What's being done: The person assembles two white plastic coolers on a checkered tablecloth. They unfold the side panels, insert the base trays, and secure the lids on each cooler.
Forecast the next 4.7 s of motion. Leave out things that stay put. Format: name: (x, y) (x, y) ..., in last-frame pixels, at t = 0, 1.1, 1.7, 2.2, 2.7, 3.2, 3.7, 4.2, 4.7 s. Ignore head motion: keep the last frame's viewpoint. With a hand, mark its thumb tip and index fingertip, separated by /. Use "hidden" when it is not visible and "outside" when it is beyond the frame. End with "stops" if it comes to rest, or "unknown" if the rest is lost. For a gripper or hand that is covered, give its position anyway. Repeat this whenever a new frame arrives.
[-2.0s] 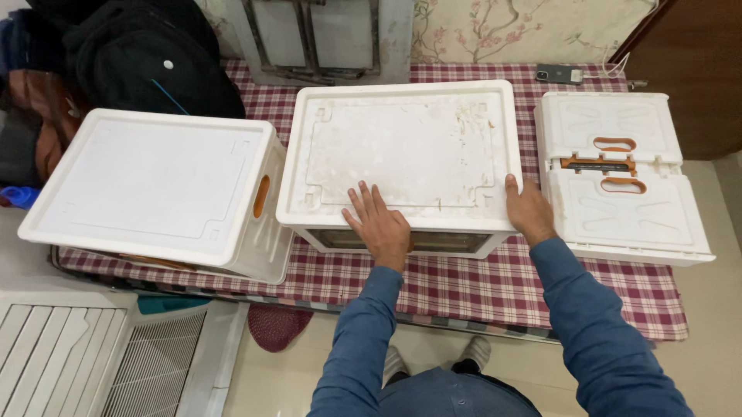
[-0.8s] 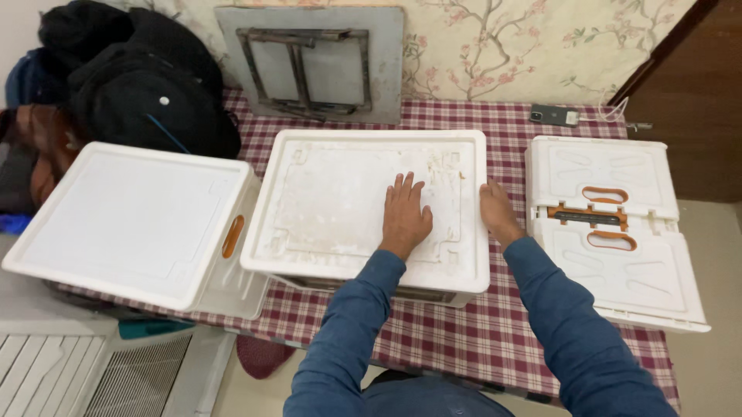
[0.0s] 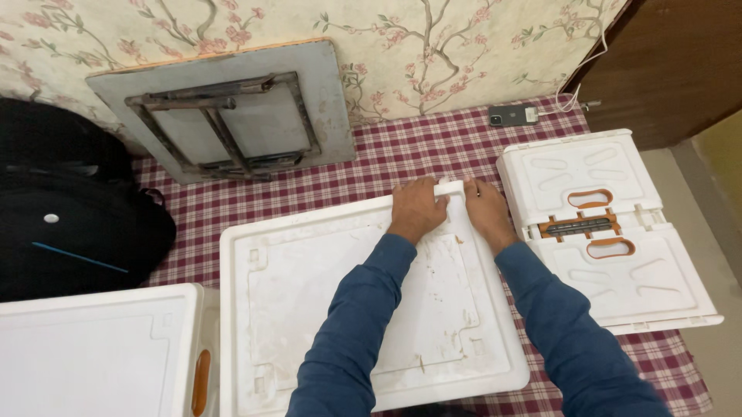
left hand: (445, 199)/(433, 184) (455, 197)/(438, 186) (453, 193)/(440, 183) (453, 179)/(430, 198) (447, 185)/(429, 190) (371, 244)/(363, 225) (394, 301)/(390, 285) (391, 382)/(373, 370) (337, 379)/(324, 372)
right hand: (468, 179)/(466, 189) (462, 184)/(463, 190) (463, 186)/(474, 185) (465, 202)/(460, 189) (459, 202)/(451, 196) (489, 214)/(483, 221) (486, 288)/(501, 271) (493, 312)/(506, 295) (485, 314)/(486, 297)

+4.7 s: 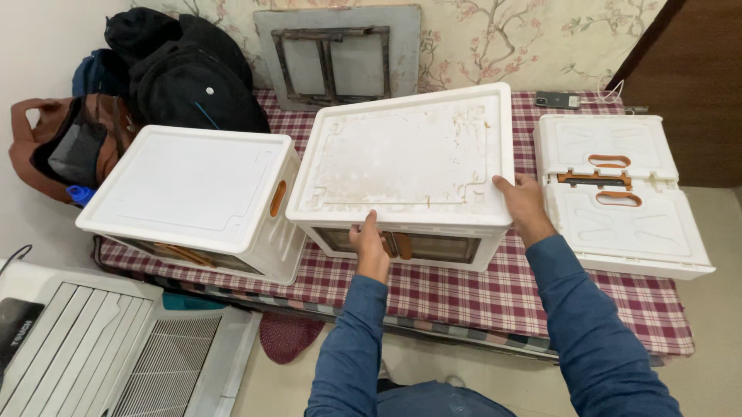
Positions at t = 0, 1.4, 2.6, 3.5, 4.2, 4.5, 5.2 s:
stained white plastic lid: (406, 158) (410, 145) (404, 155) (202, 180) stops
white folding cooler body: (401, 246) (401, 246) (401, 246) (401, 246) (401, 246) (401, 246) (422, 184)
left hand: (372, 213)/(361, 220) (374, 199)/(373, 197) (342, 196)/(344, 193) (210, 236)/(197, 235) (216, 234)/(184, 229) (324, 186)/(323, 175) (336, 191)/(334, 184)
right hand: (496, 177)/(500, 177) (504, 155)/(506, 154) (513, 189)/(512, 183) (271, 206)/(282, 197) (291, 203)/(301, 200) (346, 188)/(353, 180) (364, 229)/(360, 221)

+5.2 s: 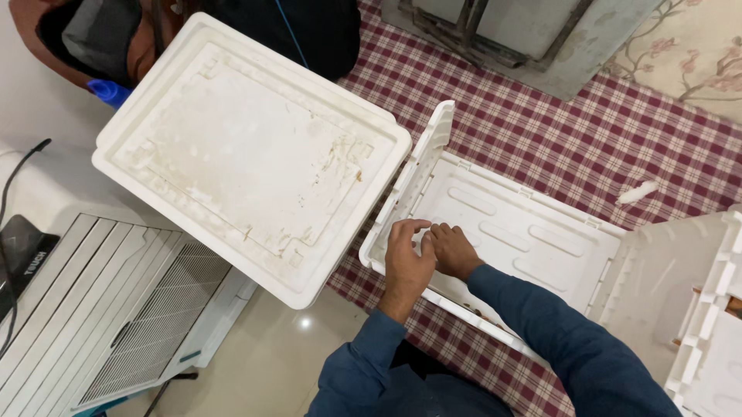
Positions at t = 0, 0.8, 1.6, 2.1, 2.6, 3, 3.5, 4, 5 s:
white folding cooler body: (539, 255) (538, 258) (554, 269) (554, 260) (547, 256) (551, 255) (542, 262) (526, 251) (527, 249)
left hand: (428, 238)/(428, 225) (429, 243)/(432, 233) (437, 200)/(431, 180) (448, 139)/(434, 103) (440, 143)/(443, 107) (440, 148)/(442, 108) (455, 144)/(453, 102) (595, 188)/(624, 160) (610, 210)/(645, 180)
right hand: (432, 253)/(431, 241) (437, 262)/(428, 235) (474, 188)/(464, 165) (479, 145)/(486, 133) (480, 131)/(489, 125) (481, 130)/(490, 125) (490, 135)/(508, 111) (688, 190)/(732, 174) (720, 224)/outside

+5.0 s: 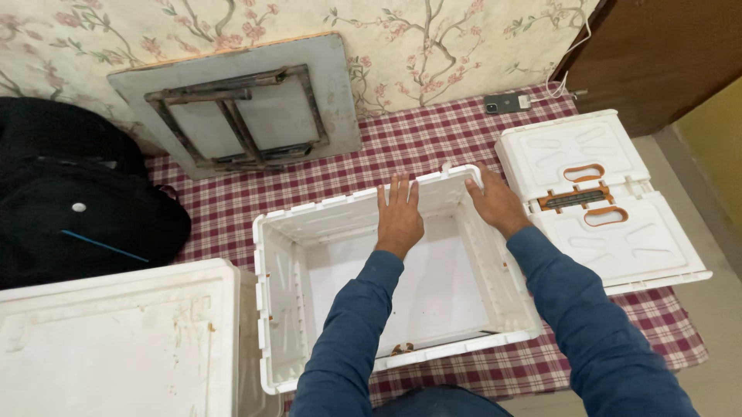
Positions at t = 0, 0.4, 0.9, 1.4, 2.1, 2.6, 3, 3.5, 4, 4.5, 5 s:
stained white plastic lid: (104, 359) (104, 359) (104, 359) (104, 359) (104, 359) (104, 359) (64, 382) (69, 395) (169, 346) (262, 318) (305, 325)
white folding cooler body: (392, 276) (389, 276) (389, 276) (406, 247) (393, 222) (397, 209) stops
left hand: (412, 213)/(414, 181) (359, 255)/(353, 235) (278, 383)/(228, 386) (285, 376)/(246, 371) (280, 385)/(245, 387) outside outside outside outside/(231, 414) (337, 410)/(305, 391) outside/(346, 398)
right hand: (470, 180)/(480, 161) (418, 205)/(427, 184) (292, 379)/(290, 357) (293, 380)/(297, 369) (287, 387)/(283, 366) outside/(232, 409) (180, 394)/(182, 404) outside/(166, 409) (276, 399)/(261, 363) (361, 372)/(341, 349) (401, 390)/(379, 357)

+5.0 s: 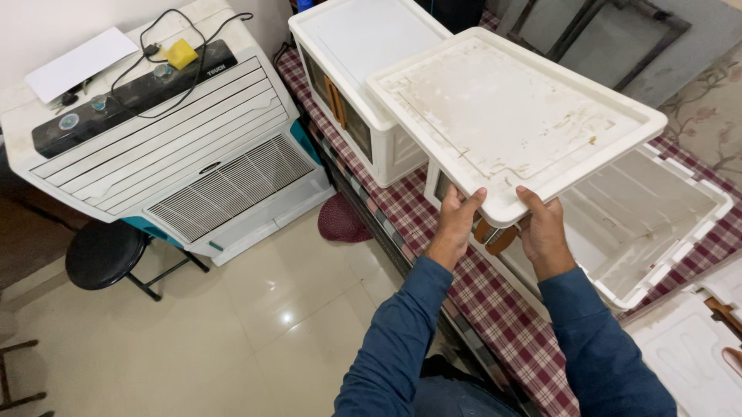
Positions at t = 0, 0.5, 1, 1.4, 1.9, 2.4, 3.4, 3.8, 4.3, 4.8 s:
stained white plastic lid: (510, 118) (525, 120) (559, 131) (581, 142) (581, 156) (574, 164) (567, 164) (570, 169) (581, 170) (603, 174)
white folding cooler body: (586, 226) (586, 226) (586, 226) (586, 226) (586, 226) (586, 226) (586, 226) (586, 226) (586, 226) (462, 232)
left hand: (484, 189)/(475, 176) (501, 192)/(490, 179) (537, 213)/(516, 200) (551, 225)/(528, 207) (559, 239)/(537, 222) (563, 253)/(540, 242) (564, 260)/(515, 249) (569, 264)/(520, 253) (580, 267)/(528, 255) (559, 283)/(545, 258)
right hand: (521, 190)/(522, 175) (577, 173)/(568, 163) (618, 174)/(607, 161) (637, 187)/(625, 172) (647, 202)/(639, 186) (642, 212)/(635, 204) (621, 216)/(651, 206) (620, 224)/(667, 201) (593, 240)/(584, 244) (595, 250)/(589, 259)

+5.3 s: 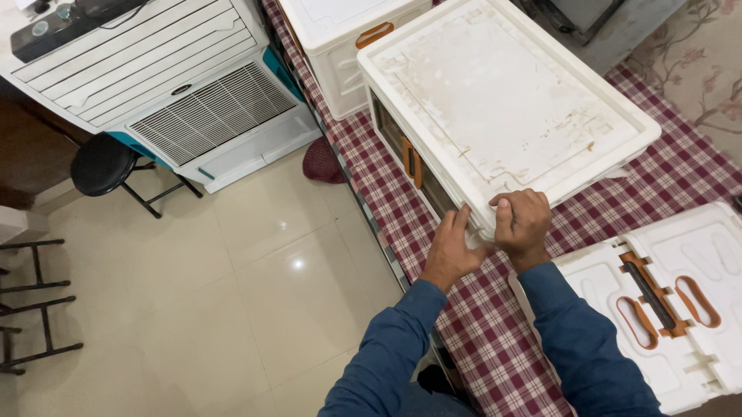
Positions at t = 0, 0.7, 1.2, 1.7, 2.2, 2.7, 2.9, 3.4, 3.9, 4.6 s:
stained white plastic lid: (506, 102) (495, 102) (496, 104) (497, 103) (487, 98) (514, 114) (517, 114) (513, 113) (519, 111) (512, 132)
left hand: (491, 247)/(464, 205) (492, 240)/(458, 208) (493, 240)/(459, 213) (494, 241)/(461, 199) (432, 211)/(414, 181) (399, 176)/(390, 156) (390, 168)/(383, 151) (389, 129)/(385, 113) (417, 81)/(416, 62) (470, 38)/(476, 22)
right hand: (503, 201)/(495, 205) (492, 201)/(486, 207) (475, 203)/(475, 201) (474, 204)/(478, 202) (448, 176)/(446, 160) (435, 137)/(436, 120) (428, 129)/(427, 111) (415, 115)/(417, 104) (457, 75)/(461, 68) (519, 32)/(542, 30)

